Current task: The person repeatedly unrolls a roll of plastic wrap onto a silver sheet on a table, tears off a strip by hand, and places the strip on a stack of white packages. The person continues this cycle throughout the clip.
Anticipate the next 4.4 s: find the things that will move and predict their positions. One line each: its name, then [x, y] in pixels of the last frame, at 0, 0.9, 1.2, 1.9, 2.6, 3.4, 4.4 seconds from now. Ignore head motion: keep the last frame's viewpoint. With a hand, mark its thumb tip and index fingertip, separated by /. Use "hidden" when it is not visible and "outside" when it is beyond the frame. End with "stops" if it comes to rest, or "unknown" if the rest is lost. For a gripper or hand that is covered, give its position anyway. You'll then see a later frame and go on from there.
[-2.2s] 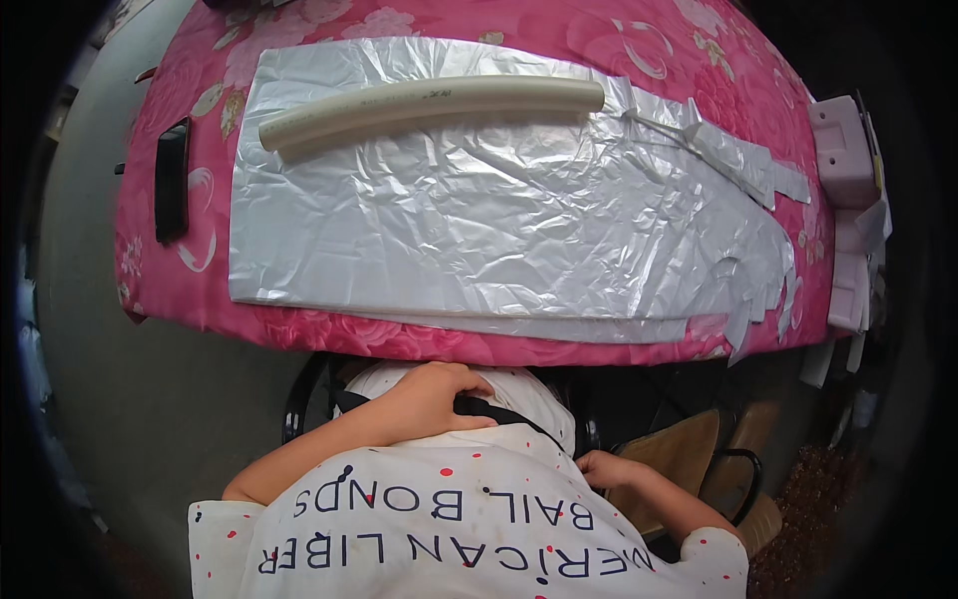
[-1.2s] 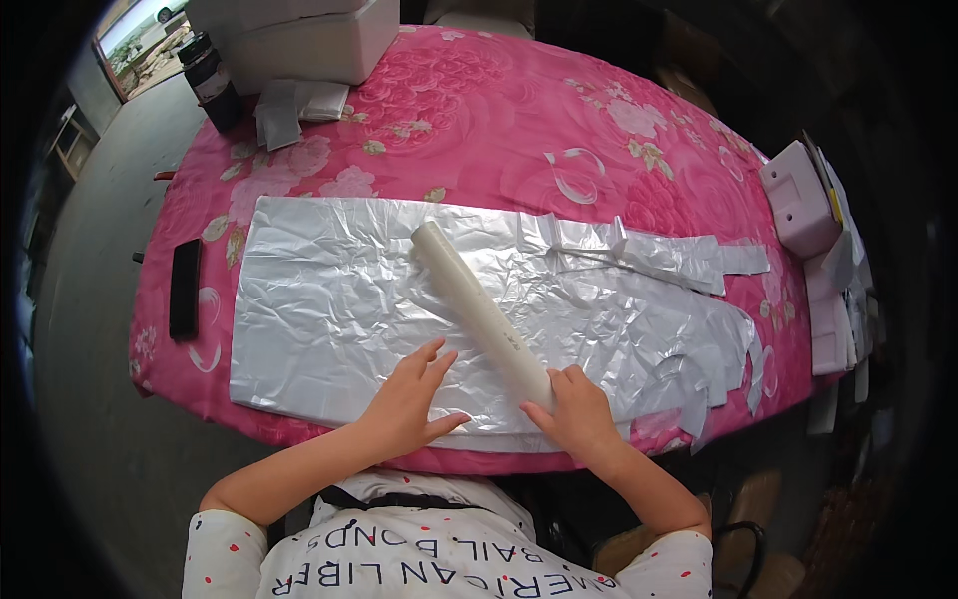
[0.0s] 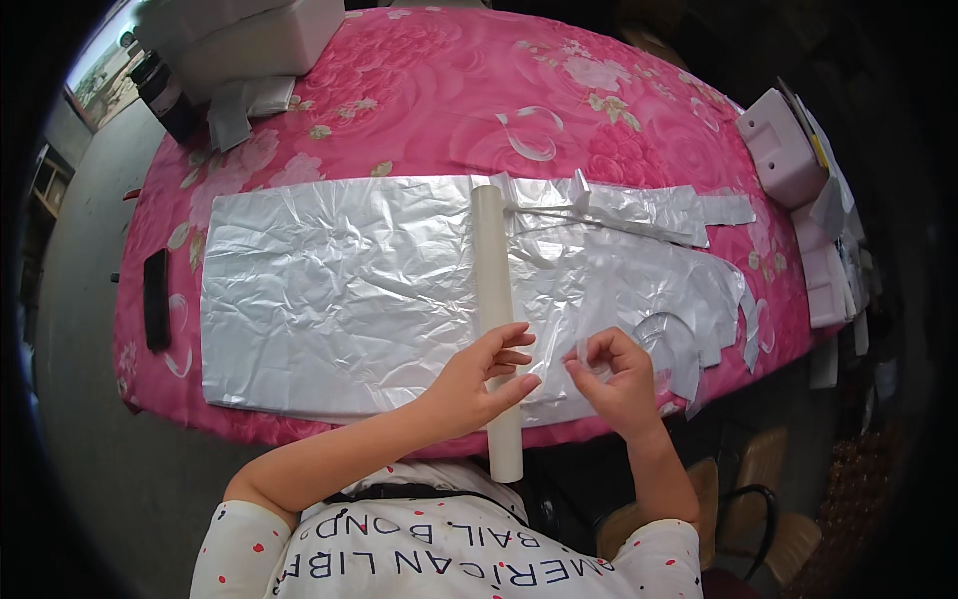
white plastic tube: [495, 322] [497, 333] [495, 335] [493, 330] [493, 330] [374, 346] [235, 356]
translucent plastic bag: [546, 307] [432, 290] [434, 291] [452, 282] [383, 280] [383, 283] [253, 283]
left hand: [532, 383]/[526, 327] [452, 350]/[463, 305] [473, 356]/[474, 301] [475, 357]/[474, 302] [482, 351]/[477, 298] [255, 361]/[247, 309] [268, 449]/[236, 403]
right hand: [569, 365]/[582, 360] [490, 452]/[508, 445] [495, 442]/[514, 447] [678, 180]/[667, 163] [249, 374]/[241, 334] [305, 458]/[272, 409] [212, 304]/[234, 246]

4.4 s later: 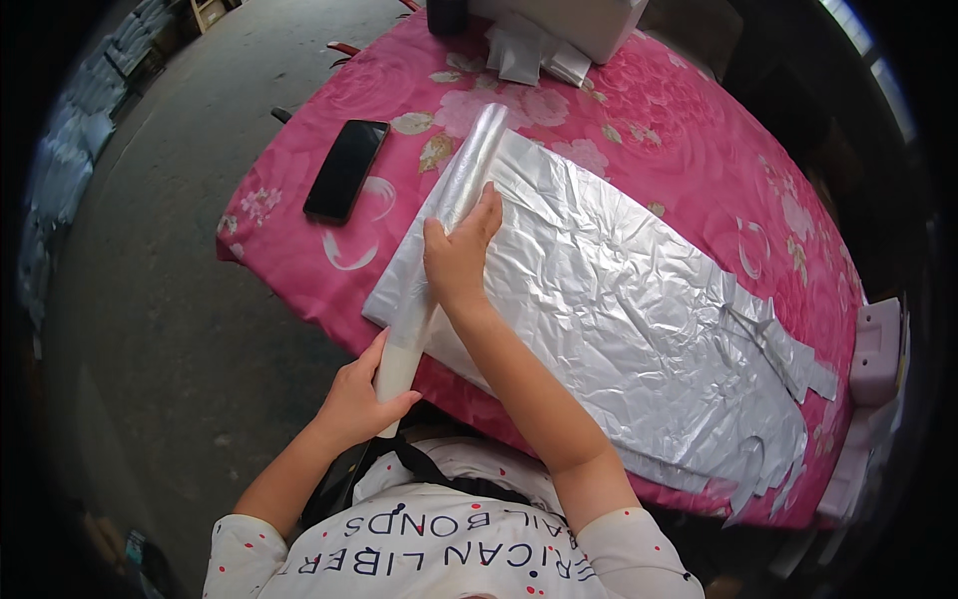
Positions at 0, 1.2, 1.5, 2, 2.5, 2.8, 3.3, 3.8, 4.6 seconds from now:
white plastic tube: [425, 285] [503, 357] [486, 362] [477, 372] [477, 427] [537, 353] [546, 348] [574, 301] [630, 216]
translucent plastic bag: [454, 217] [555, 334] [544, 334] [546, 330] [625, 326] [596, 323] [609, 312] [606, 279] [588, 330]
left hand: [415, 398]/[395, 332] [453, 405]/[454, 421] [429, 424]/[438, 433] [422, 432]/[436, 435] [373, 434]/[389, 407] [502, 346]/[525, 320] [526, 456]/[569, 406] [539, 465]/[573, 413] [519, 416]/[549, 411]
right hand: [432, 219]/[492, 180] [651, 258]/[647, 250] [637, 271]/[630, 274] [641, 271]/[636, 282] [719, 271]/[716, 281] [665, 254]/[663, 264] [667, 247]/[674, 237] [632, 343]/[634, 302] [590, 396]/[573, 360]

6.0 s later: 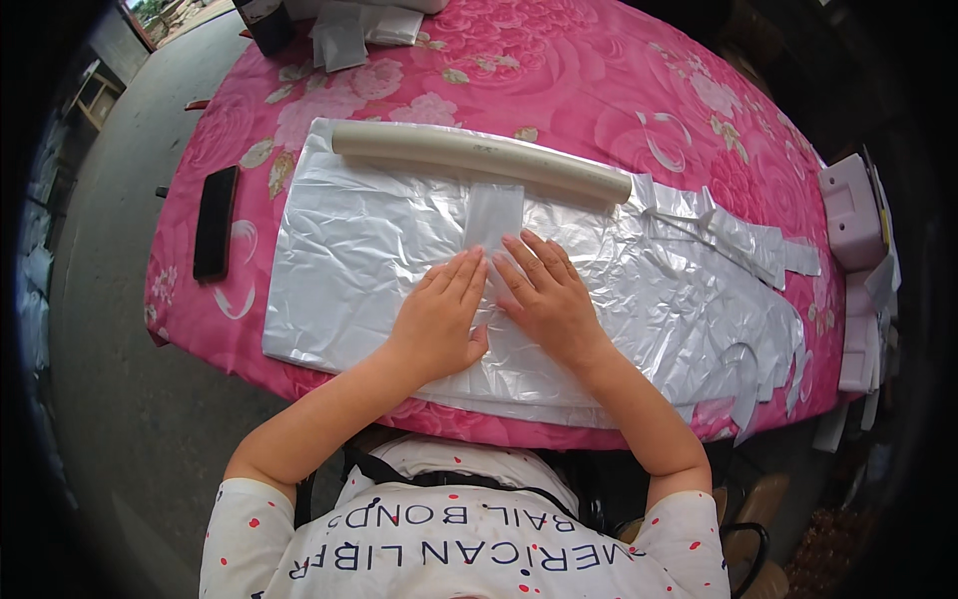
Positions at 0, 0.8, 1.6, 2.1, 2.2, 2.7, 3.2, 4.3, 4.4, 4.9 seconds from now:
translucent plastic bag: [491, 262] [495, 238] [480, 299] [481, 283] [481, 280] [488, 283] [474, 274] [422, 34] [422, 26] [417, 26]
left hand: [480, 325]/[482, 263] [476, 287]/[495, 252] [454, 353]/[466, 317] [466, 301]/[425, 241] [466, 301]/[427, 241] [510, 334]/[476, 249] [456, 373]/[440, 316] [309, 131]/[293, 118] [323, 99]/[296, 90] [338, 54]/[309, 51]
right hand: [506, 297]/[509, 251] [531, 272]/[499, 240] [508, 337]/[499, 328] [495, 282]/[512, 307] [490, 283]/[510, 307] [491, 282]/[510, 303] [465, 289]/[472, 240] [437, 45]/[436, 51] [435, 32]/[435, 36] [412, 50]/[430, 24]

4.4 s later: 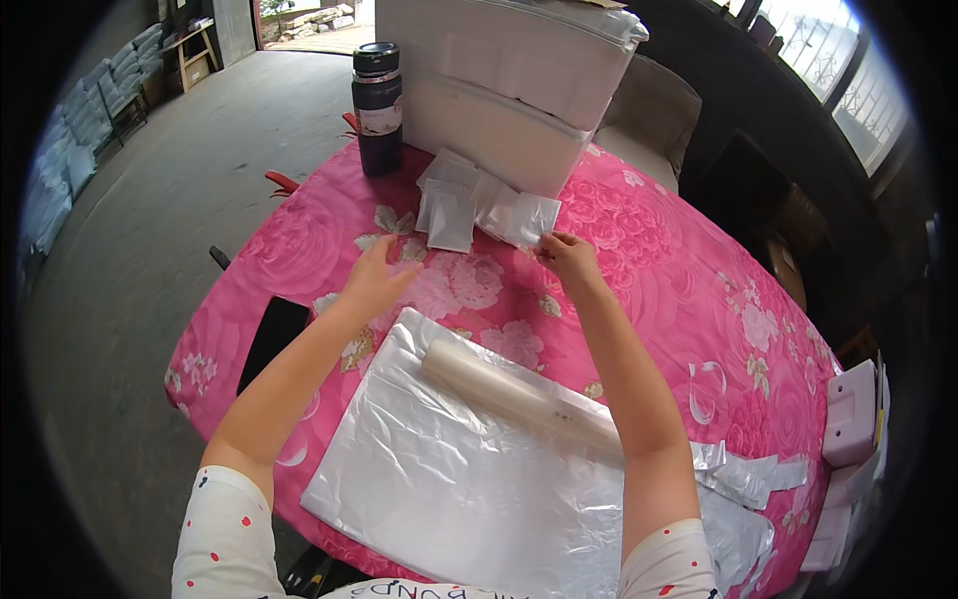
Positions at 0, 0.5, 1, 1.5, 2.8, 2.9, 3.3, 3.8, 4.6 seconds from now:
white plastic tube: [533, 404] [533, 404] [533, 404] [533, 404] [533, 404] [533, 404] [533, 404] [533, 404] [553, 515]
translucent plastic bag: [531, 220] [525, 215] [497, 210] [491, 204] [490, 203] [484, 201] [481, 197] [508, 207] [508, 207]
pile of folded plastic bags: [449, 205] [446, 204] [460, 195] [456, 191] [465, 181] stops
left hand: [417, 268]/[391, 237] [442, 213]/[412, 190] [457, 176]/[442, 151] [396, 197]/[410, 206] [449, 210]/[469, 169] [449, 209]/[466, 170] [465, 208]/[466, 175] [450, 247]/[449, 184] [540, 576]/[565, 519]
right hand: [542, 233]/[539, 233] [513, 240]/[537, 215] [472, 235]/[509, 191] [465, 223]/[505, 186] [468, 223]/[501, 187] [463, 218]/[496, 182] [463, 217]/[489, 184] [499, 241]/[528, 213] [557, 580]/[570, 549]

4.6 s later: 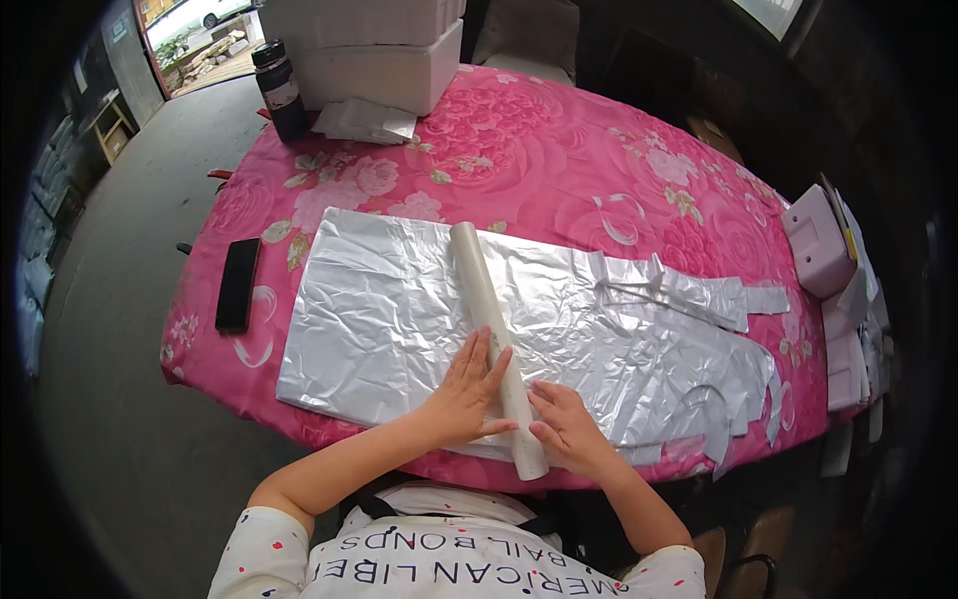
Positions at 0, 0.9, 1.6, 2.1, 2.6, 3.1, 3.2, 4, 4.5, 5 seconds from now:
white plastic tube: [498, 349] [562, 389] [562, 393] [566, 394] [565, 400] [565, 396] [565, 396] [565, 396] [504, 386] [368, 366]
translucent plastic bag: [531, 329] [584, 360] [477, 353] [498, 337] [519, 344] [534, 335] [533, 335] [476, 330] [504, 330] [376, 314]
left hand: [515, 426]/[510, 349] [569, 460]/[585, 396] [354, 363]/[361, 365] [498, 385]/[513, 351] [544, 406]/[553, 359] [543, 405]/[552, 358] [544, 405]/[552, 358] [554, 320]/[549, 294] [450, 320]/[461, 311] [289, 427]/[296, 411]
right hand: [532, 424]/[535, 389] [722, 387]/[728, 385] [548, 485]/[572, 467] [547, 491]/[558, 488] [576, 349]/[573, 370] [705, 242]/[699, 226] [683, 226]/[666, 204] [587, 409]/[590, 374] [460, 428]/[447, 377] [376, 377]/[358, 339]

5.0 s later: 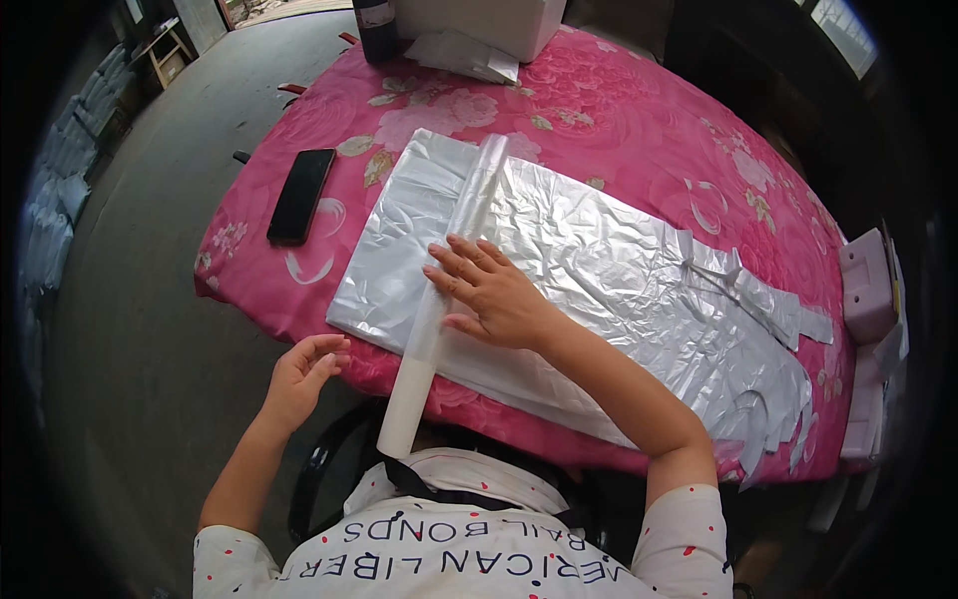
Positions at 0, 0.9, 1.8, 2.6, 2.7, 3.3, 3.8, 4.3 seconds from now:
white plastic tube: [437, 299] [432, 256] [481, 280] [448, 366] [449, 366] [435, 371] stops
translucent plastic bag: [454, 247] [451, 185] [508, 225] [484, 328] stops
left hand: [333, 355]/[342, 338] [412, 415]/[431, 354] [415, 352]/[459, 373] [421, 428]/[410, 405] [420, 428]/[410, 406] [412, 422]/[409, 410] [409, 430]/[409, 412] [408, 432]/[407, 409]
right hand: [446, 313]/[433, 267] [428, 280]/[436, 256] [434, 375]/[439, 362] [534, 275]/[544, 260] [557, 254]/[566, 241] [506, 330]/[490, 310] [544, 286]/[550, 263] [559, 259]/[562, 274]

